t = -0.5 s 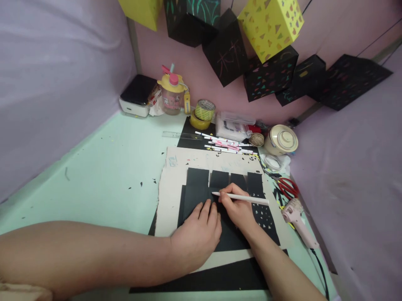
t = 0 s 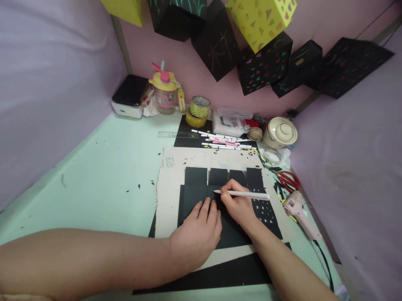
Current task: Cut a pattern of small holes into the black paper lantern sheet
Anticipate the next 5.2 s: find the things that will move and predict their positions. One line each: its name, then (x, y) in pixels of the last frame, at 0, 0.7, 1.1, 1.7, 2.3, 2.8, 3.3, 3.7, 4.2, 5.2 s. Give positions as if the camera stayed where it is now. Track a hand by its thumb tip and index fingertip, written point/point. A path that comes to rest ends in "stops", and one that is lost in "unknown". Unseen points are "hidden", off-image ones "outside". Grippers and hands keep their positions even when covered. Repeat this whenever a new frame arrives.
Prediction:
white pen: (242, 194) (264, 199) (256, 197) (238, 196) (240, 196) stops
left hand: (220, 234)/(219, 211) (219, 232)/(218, 210) (217, 225)/(218, 210) (224, 249)/(219, 217) stops
right hand: (222, 190)/(224, 196) (244, 184)/(244, 184) (233, 187)/(232, 190) (222, 190)/(221, 196) (223, 192)/(223, 199) (222, 191)/(221, 197) (224, 191)/(225, 198) (222, 194)/(221, 199) (224, 191)/(224, 197) (223, 193)/(223, 200)

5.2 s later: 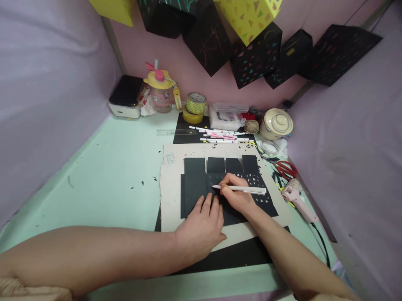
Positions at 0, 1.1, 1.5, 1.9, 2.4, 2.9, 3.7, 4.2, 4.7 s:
white pen: (239, 188) (248, 186) (290, 180) (310, 180) (298, 184) (245, 183) (303, 178) (245, 168) (237, 175)
black paper lantern sheet: (225, 191) (225, 191) (225, 191) (225, 191) (225, 191) (225, 191) (225, 191) (222, 185) (220, 184)
right hand: (223, 184)/(224, 191) (230, 179)/(230, 184) (269, 162)/(272, 160) (294, 161)/(293, 162) (279, 162)/(279, 163) (226, 178)/(230, 184) (272, 161)/(273, 159) (227, 170)/(224, 170) (221, 175)/(219, 178)

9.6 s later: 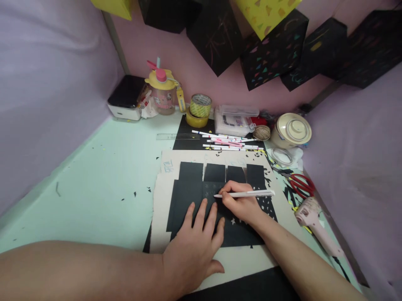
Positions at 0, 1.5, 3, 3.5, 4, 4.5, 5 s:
white pen: (244, 194) (239, 198) (238, 200) (238, 201) (248, 202) (296, 212) (264, 202)
black paper lantern sheet: (222, 204) (216, 201) stops
left hand: (227, 268)/(224, 221) (226, 265)/(222, 217) (225, 265)/(222, 217) (225, 265)/(222, 217) (225, 263)/(221, 216) (223, 264)/(222, 216) (223, 260)/(221, 215)
right hand: (224, 194)/(223, 200) (223, 193)/(219, 199) (221, 196)/(219, 203) (221, 197)/(219, 204) (230, 192)/(225, 196) (271, 184)/(269, 185) (243, 188)/(240, 183)

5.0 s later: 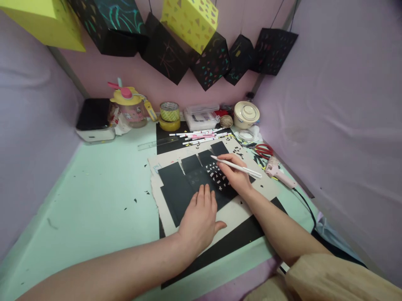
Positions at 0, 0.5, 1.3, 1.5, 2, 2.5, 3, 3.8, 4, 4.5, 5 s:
white pen: (236, 166) (229, 170) (221, 168) stops
right hand: (220, 163)/(218, 160) (215, 169)/(214, 168) (208, 172)/(210, 175) (208, 173)/(209, 176) stops

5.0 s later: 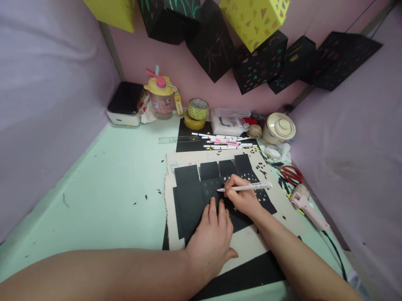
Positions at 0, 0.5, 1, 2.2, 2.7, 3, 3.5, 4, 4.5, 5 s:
white pen: (244, 188) (242, 188) (244, 187) (273, 182) (247, 184) stops
right hand: (227, 187)/(230, 193) (226, 187)/(228, 193) (227, 186)/(232, 191) (250, 170)/(250, 169) (230, 183)/(233, 186) stops

